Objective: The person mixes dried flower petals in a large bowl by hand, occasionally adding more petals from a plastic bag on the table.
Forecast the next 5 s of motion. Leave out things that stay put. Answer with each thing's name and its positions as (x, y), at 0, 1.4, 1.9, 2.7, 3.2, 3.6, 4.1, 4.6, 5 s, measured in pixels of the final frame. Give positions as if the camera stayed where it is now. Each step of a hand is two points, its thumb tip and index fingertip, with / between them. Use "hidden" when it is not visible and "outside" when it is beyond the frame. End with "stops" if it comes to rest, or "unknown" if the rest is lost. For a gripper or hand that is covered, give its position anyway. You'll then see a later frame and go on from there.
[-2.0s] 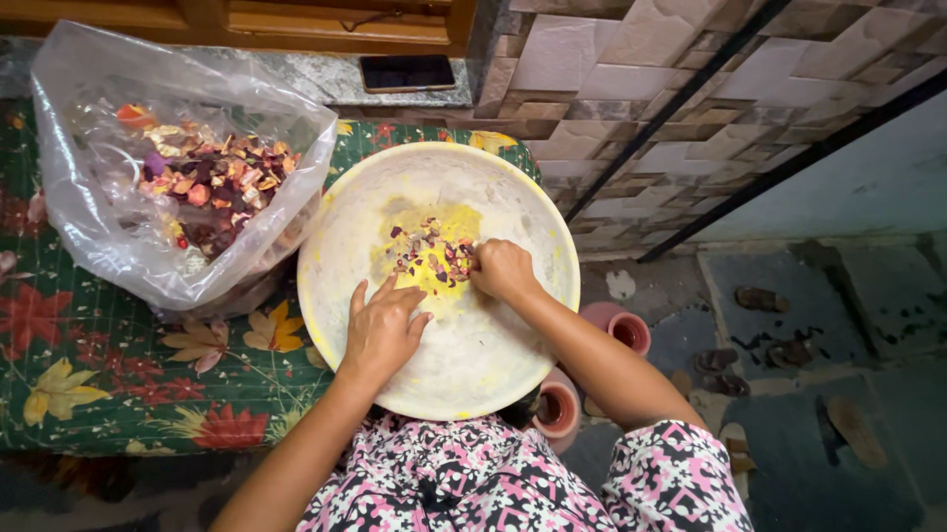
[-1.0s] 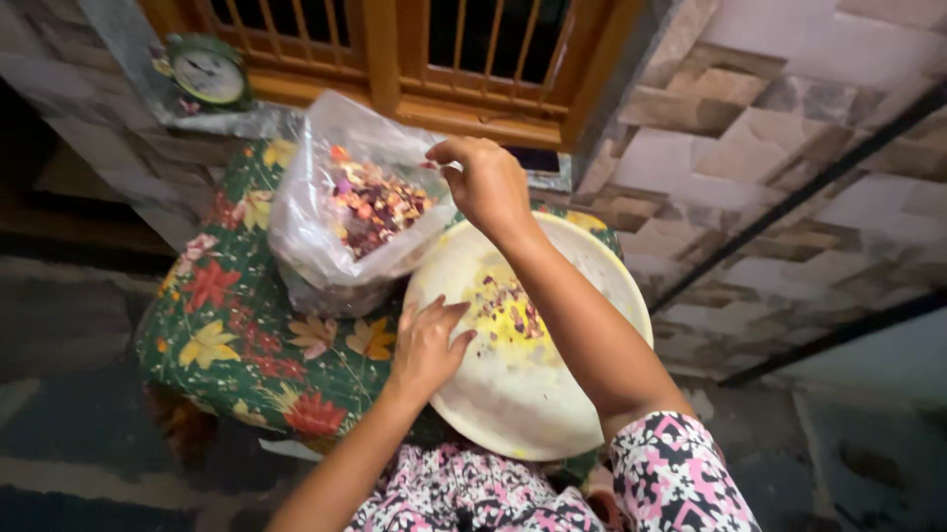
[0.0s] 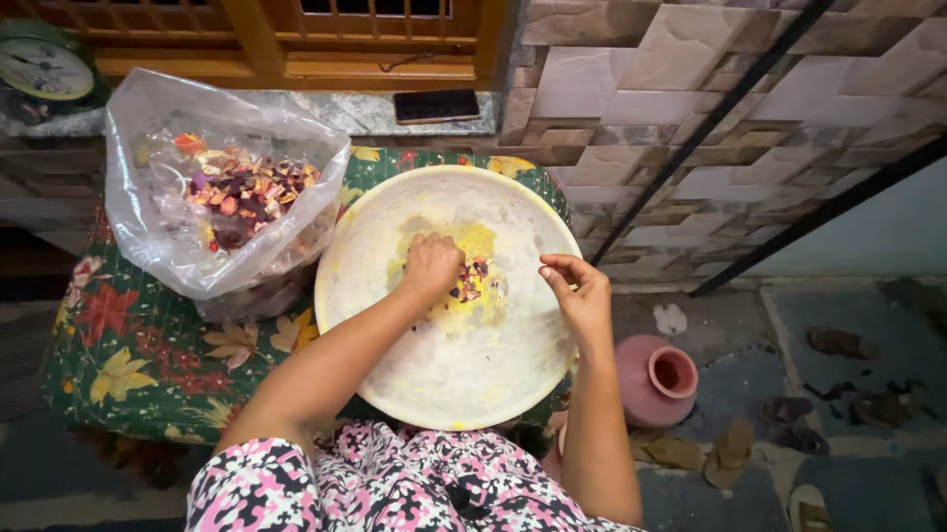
pinch of dried petals: hidden hidden (460, 243) (439, 256) (449, 264) (450, 269) (264, 158) hidden hidden
left hand: (453, 266)/(456, 267) (363, 280)/(371, 257) (392, 339)/(384, 306) (392, 325)/(391, 299) (400, 332)/(398, 306) (389, 331)/(386, 307) (333, 319)/(333, 294) (312, 323)/(314, 298) (341, 318)/(347, 297)
right hand: (543, 271)/(544, 260) (492, 277)/(492, 270) (459, 248)/(455, 237) (442, 264)/(441, 253) (453, 268)/(455, 261) (451, 263)/(453, 258) (270, 155)/(258, 138) (494, 253)/(494, 245) (486, 293)/(488, 270)

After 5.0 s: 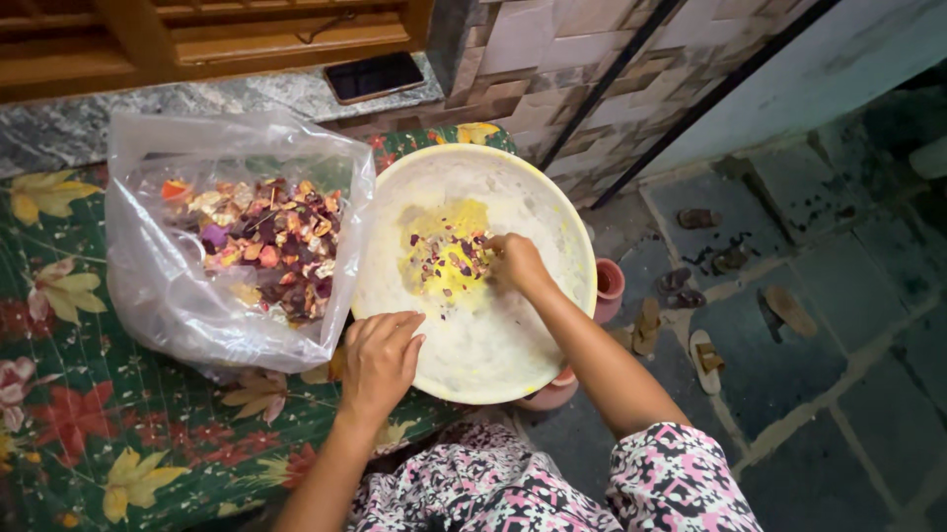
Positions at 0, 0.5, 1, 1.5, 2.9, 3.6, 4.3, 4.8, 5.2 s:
left hand: (421, 338)/(420, 317) (426, 317)/(422, 298) (431, 310)/(430, 294) (441, 293)/(438, 291) (467, 237)/(463, 244) (432, 270)/(424, 274) (465, 277)/(467, 267) (436, 277)/(430, 275) (411, 305)/(408, 289)
right hand: (495, 268)/(489, 246) (487, 276)/(482, 271) (397, 223)/(388, 206) (514, 240)/(509, 232) (542, 258)/(536, 249) (487, 243)/(481, 236) (489, 260)/(486, 253) (460, 215)/(456, 211) (353, 206)/(320, 198)

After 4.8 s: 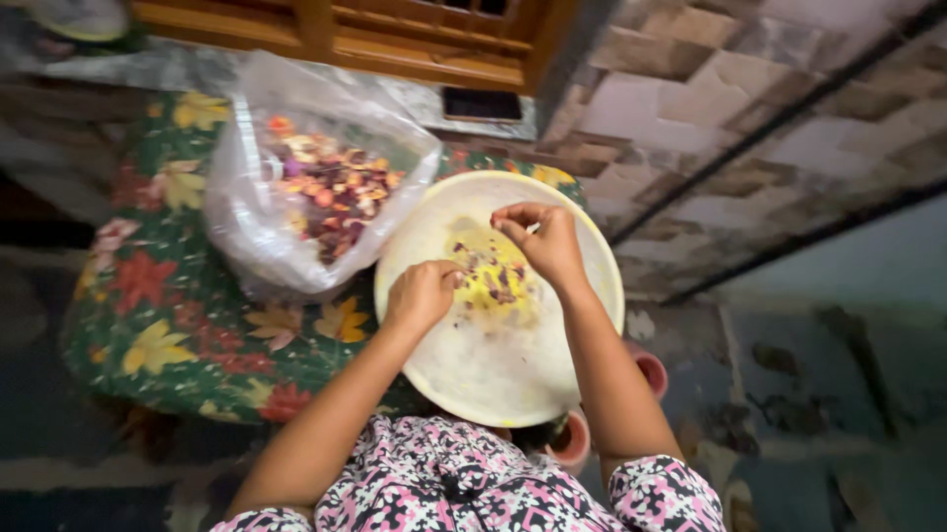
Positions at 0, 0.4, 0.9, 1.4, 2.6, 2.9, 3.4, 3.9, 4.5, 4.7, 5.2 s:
left hand: (458, 277)/(455, 274) (422, 289)/(427, 275) (483, 302)/(482, 291) (485, 303)/(483, 295) (424, 312)/(417, 275) (477, 315)/(475, 288) (476, 318)/(469, 291) (451, 305)/(440, 282) (442, 302)/(438, 280) (462, 297)/(463, 295) (478, 313)/(473, 300)
right hand: (498, 226)/(497, 222) (399, 175)/(374, 157) (546, 270)/(545, 265) (529, 304)/(526, 298) (506, 245)/(501, 233) (529, 311)/(522, 298) (519, 307)/(521, 305) (499, 213)/(503, 207) (520, 213)/(522, 205) (537, 277)/(534, 271) (508, 304)/(508, 297)

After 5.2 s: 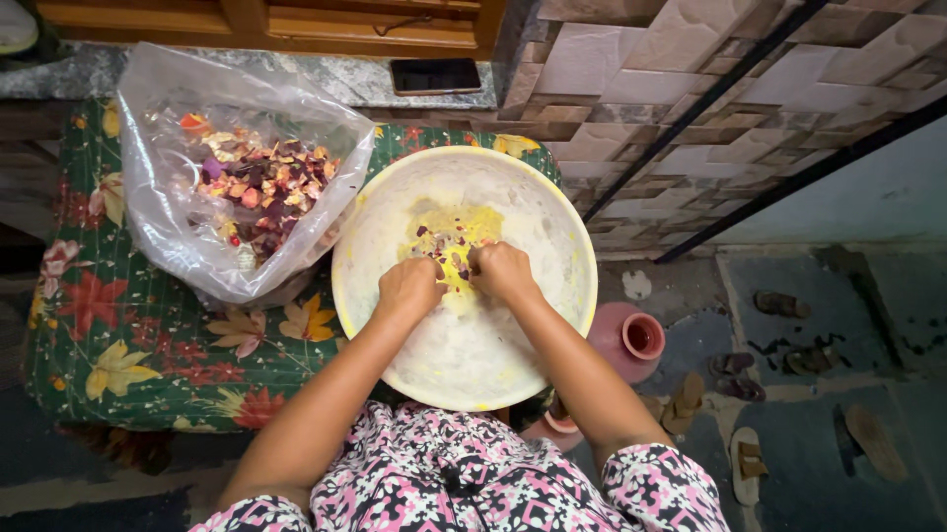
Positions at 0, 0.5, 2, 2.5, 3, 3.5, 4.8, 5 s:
pinch of dried petals: hidden hidden (495, 246) (481, 240) (316, 129) hidden hidden hidden
left hand: (443, 290)/(438, 278) (451, 292)/(441, 279) (455, 269)/(462, 266) (443, 274)/(440, 258) (380, 255)/(367, 234) (415, 273)/(412, 260) (434, 289)/(429, 270) (419, 285)/(413, 268)
right hand: (476, 277)/(475, 270) (475, 270)/(472, 265) (498, 255)/(493, 241) (480, 245)/(484, 243) (335, 120)/(338, 104) (514, 194)/(520, 189) (497, 227)/(497, 221) (468, 173)/(461, 166)

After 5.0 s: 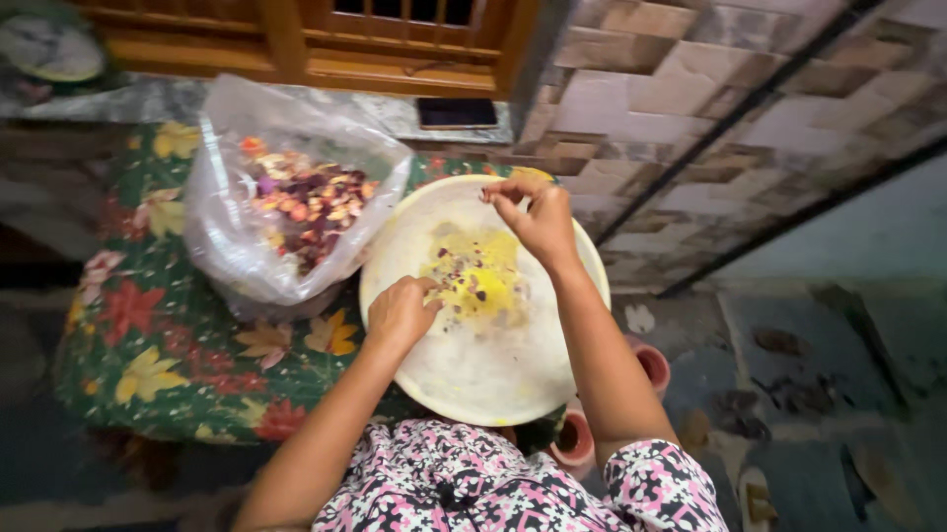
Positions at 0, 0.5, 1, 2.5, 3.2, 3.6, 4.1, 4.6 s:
left hand: (441, 305)/(436, 288) (417, 295)/(408, 278) (432, 277)/(432, 279) (423, 251)/(417, 247) (435, 309)/(426, 280) (434, 311)/(428, 280) (430, 305)/(427, 275) (443, 313)/(434, 281)
right hand: (496, 201)/(489, 194) (424, 171)/(416, 156) (559, 269)/(558, 261) (519, 288)/(516, 279) (480, 288)/(482, 281) (464, 213)/(466, 209) (458, 176)/(460, 171) (500, 297)/(491, 280)

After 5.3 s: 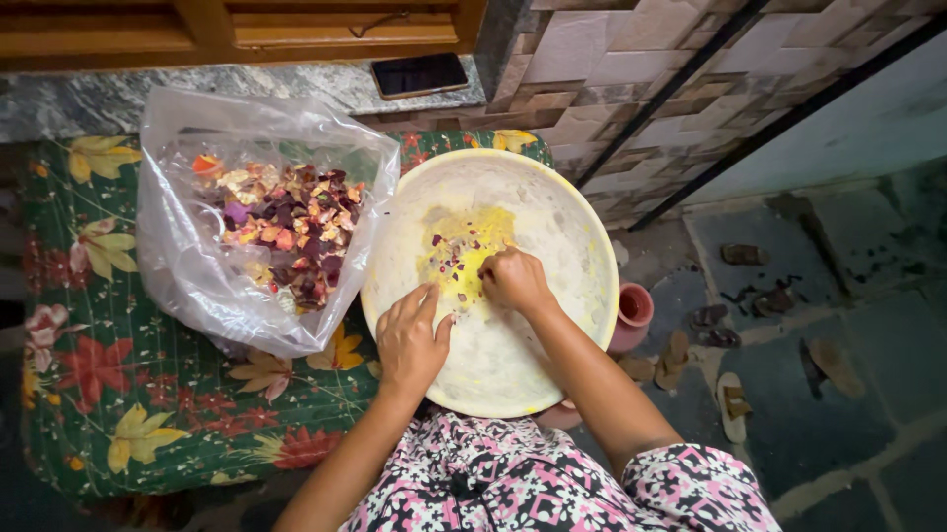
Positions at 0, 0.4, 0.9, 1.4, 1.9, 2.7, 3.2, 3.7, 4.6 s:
left hand: (449, 319)/(433, 285) (441, 316)/(426, 287) (415, 321)/(404, 297) (417, 338)/(407, 315) (424, 337)/(416, 315) (432, 346)/(424, 323) stops
right hand: (489, 275)/(485, 273) (488, 275)/(490, 275) (368, 180)/(353, 165) (476, 297)/(469, 290) (463, 303)/(469, 298) (442, 307)/(444, 302) (476, 306)/(475, 301) (459, 322)/(449, 315) (473, 300)/(466, 295)

